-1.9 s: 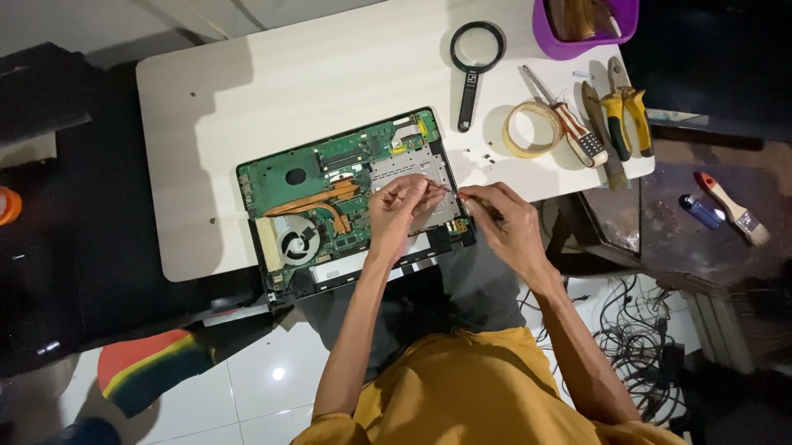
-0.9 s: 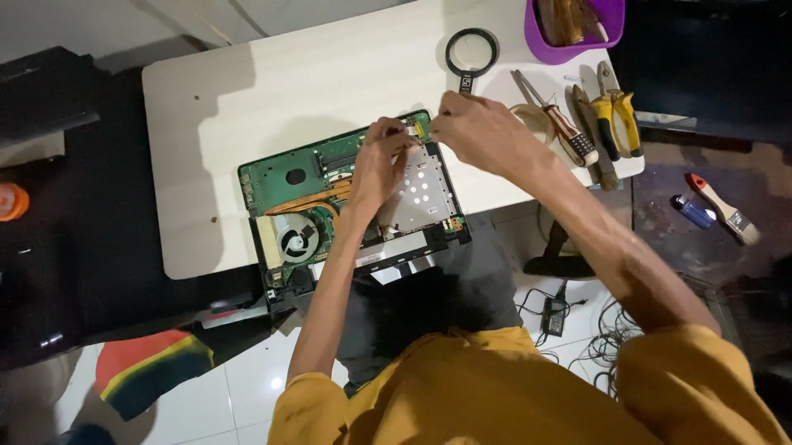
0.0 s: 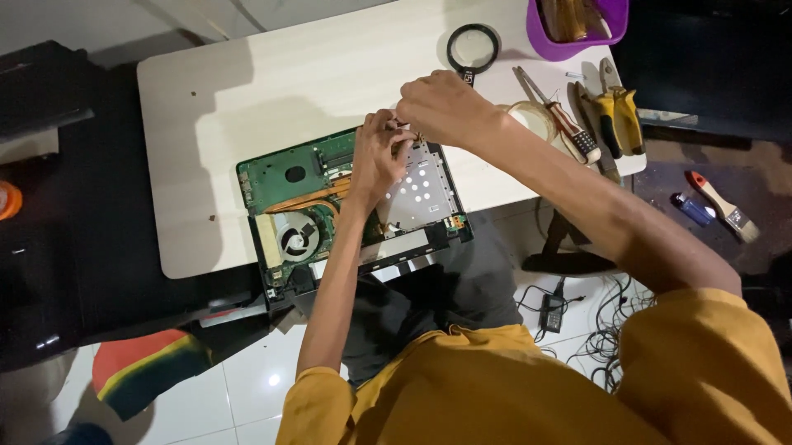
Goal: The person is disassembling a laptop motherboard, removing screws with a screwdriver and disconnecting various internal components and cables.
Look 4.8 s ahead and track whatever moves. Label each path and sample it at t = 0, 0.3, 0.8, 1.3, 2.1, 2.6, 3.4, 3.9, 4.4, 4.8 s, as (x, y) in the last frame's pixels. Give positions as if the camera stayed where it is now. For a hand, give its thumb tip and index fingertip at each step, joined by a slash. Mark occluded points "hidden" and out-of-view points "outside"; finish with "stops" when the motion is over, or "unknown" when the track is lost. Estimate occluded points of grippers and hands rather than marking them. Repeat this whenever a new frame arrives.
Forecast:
left hand: (411, 141)/(416, 139) (415, 137)/(409, 134) (421, 139)/(414, 127) (430, 136)/(414, 136) (426, 139)/(417, 134) (395, 141)/(413, 127) (398, 139)/(412, 126) (400, 140)/(411, 127) (411, 142)/(417, 135) (416, 148)/(420, 138)
right hand: (415, 115)/(422, 115) (418, 114)/(425, 115) (418, 118)/(416, 114) (405, 123)/(436, 113) (427, 118)/(429, 115) (413, 121)/(439, 113) (434, 111)/(448, 106) (431, 118)/(445, 110) (422, 119)/(426, 111) (423, 124)/(425, 99)

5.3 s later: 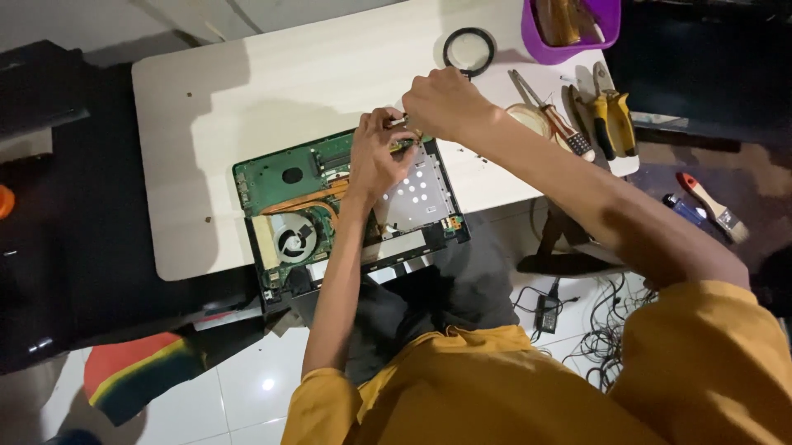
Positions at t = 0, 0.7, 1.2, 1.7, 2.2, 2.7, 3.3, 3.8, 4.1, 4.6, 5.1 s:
small red-handled screwdriver: hidden hidden (466, 127) (518, 120) (543, 140) (543, 154) (542, 157) (532, 158) stops
left hand: (416, 149)/(416, 140) (409, 149)/(413, 132) (439, 154)/(435, 134) (476, 145)/(480, 141) (478, 144)/(479, 140) (486, 153)/(484, 146) (469, 143)/(477, 140) (472, 149)/(473, 145) (472, 147)/(474, 145) (478, 147)/(480, 145) (472, 139)/(471, 139)
right hand: (424, 113)/(433, 108) (422, 122)/(442, 112) (465, 124)/(476, 119) (522, 117)/(530, 112) (552, 137)/(537, 144) (531, 151)/(538, 172) (531, 154)/(537, 174) (523, 163)/(522, 161) (523, 161)/(525, 166) (522, 163)/(522, 161) (523, 165)/(521, 156)

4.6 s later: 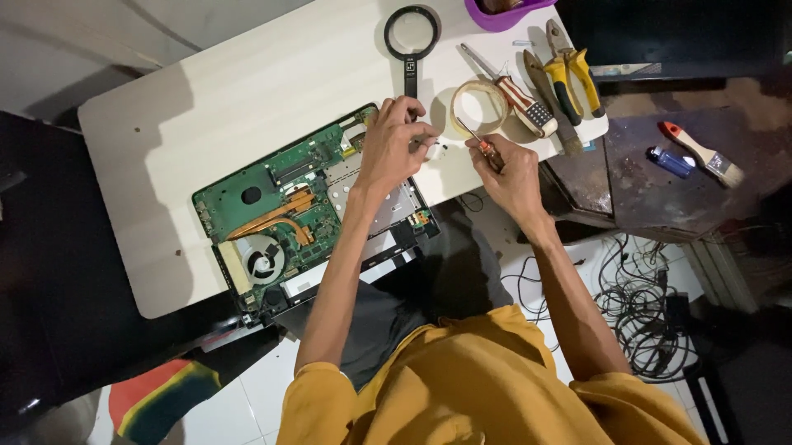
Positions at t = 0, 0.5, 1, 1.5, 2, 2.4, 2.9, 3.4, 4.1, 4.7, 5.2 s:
small red-handled screwdriver: (484, 146) (485, 146) (485, 145) (486, 146) (484, 145) (484, 145) (483, 147) (487, 145) (369, 135) (340, 134) (332, 139)
left hand: (431, 140)/(433, 138) (420, 135)/(419, 135) (417, 136)/(421, 138) (405, 140)/(407, 136) (410, 140)/(412, 137) (417, 145)/(417, 139) (435, 147)/(437, 141) (398, 128)/(397, 130) (321, 138)/(319, 146) (330, 150)/(323, 147) (338, 150)/(329, 151)
right hand: (475, 153)/(473, 151) (477, 154)/(472, 145) (475, 154)/(474, 147) (476, 154)/(474, 147) (476, 156)/(472, 145) (476, 152)/(472, 150) (474, 154)/(473, 152) (477, 153)/(473, 145) (378, 140)/(369, 127) (352, 133)/(344, 128) (343, 137)/(339, 135)

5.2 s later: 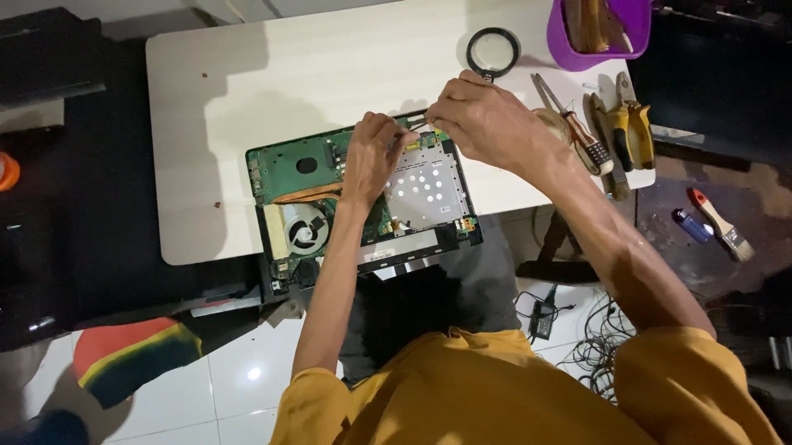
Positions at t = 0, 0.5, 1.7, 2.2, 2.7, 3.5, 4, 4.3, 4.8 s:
left hand: (417, 136)/(408, 135) (421, 139)/(409, 137) (425, 136)/(415, 137) (410, 141)/(421, 140) (413, 139)/(422, 140) (408, 141)/(424, 141) (410, 140)/(423, 140) (409, 141)/(422, 140) (412, 139)/(419, 133)
right hand: (441, 122)/(435, 119) (445, 127)/(434, 122) (424, 117)/(425, 97) (429, 119)/(428, 98) (427, 123)/(424, 105) (444, 128)/(432, 117) (443, 129)/(428, 120) (440, 129)/(428, 117) (429, 123)/(444, 106)

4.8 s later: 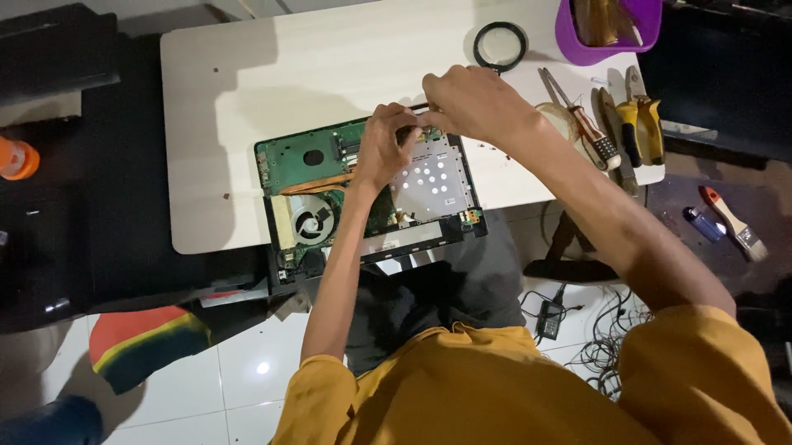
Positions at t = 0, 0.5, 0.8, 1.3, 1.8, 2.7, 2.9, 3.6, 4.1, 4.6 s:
small red-handled screwdriver: hidden hidden hidden hidden hidden hidden hidden (439, 111) (436, 110) (474, 112)
left hand: (416, 134)/(424, 128) (434, 134)/(427, 124) (438, 133)/(429, 129) (432, 133)/(428, 126) (436, 131)/(431, 129) (436, 135)/(428, 126) (436, 130)/(432, 123) (299, 98)/(322, 71) (286, 102)/(314, 71) (298, 98)/(322, 74)
right hand: (434, 118)/(448, 101) (417, 112)/(441, 96) (419, 116)/(433, 86) (430, 106)/(441, 96) (429, 113)/(442, 94) (425, 115)/(451, 100) (415, 107)/(431, 84) (450, 103)/(444, 54) (437, 109)/(433, 69) (489, 101)/(499, 85)

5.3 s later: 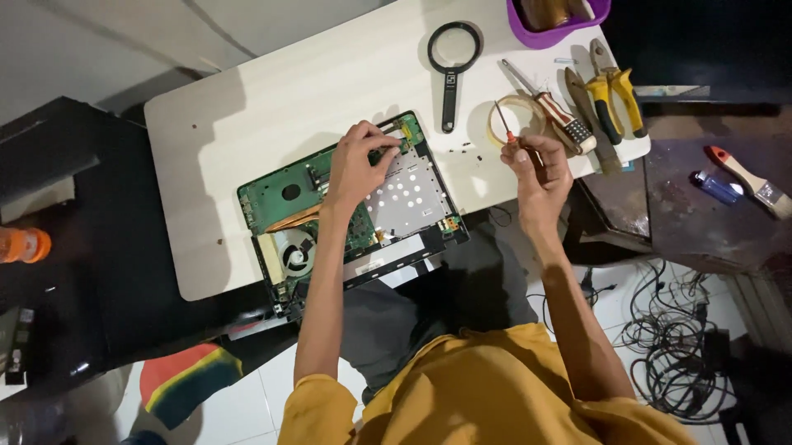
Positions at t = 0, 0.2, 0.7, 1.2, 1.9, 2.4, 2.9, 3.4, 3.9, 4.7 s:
left hand: (395, 146)/(401, 144) (396, 148)/(401, 149) (402, 146)/(396, 148) (450, 148)/(446, 149) (440, 149)/(444, 146) (440, 152)/(449, 145) (446, 150)/(444, 148) (444, 154)/(449, 146) (450, 161)/(447, 156) (443, 149)/(447, 146)

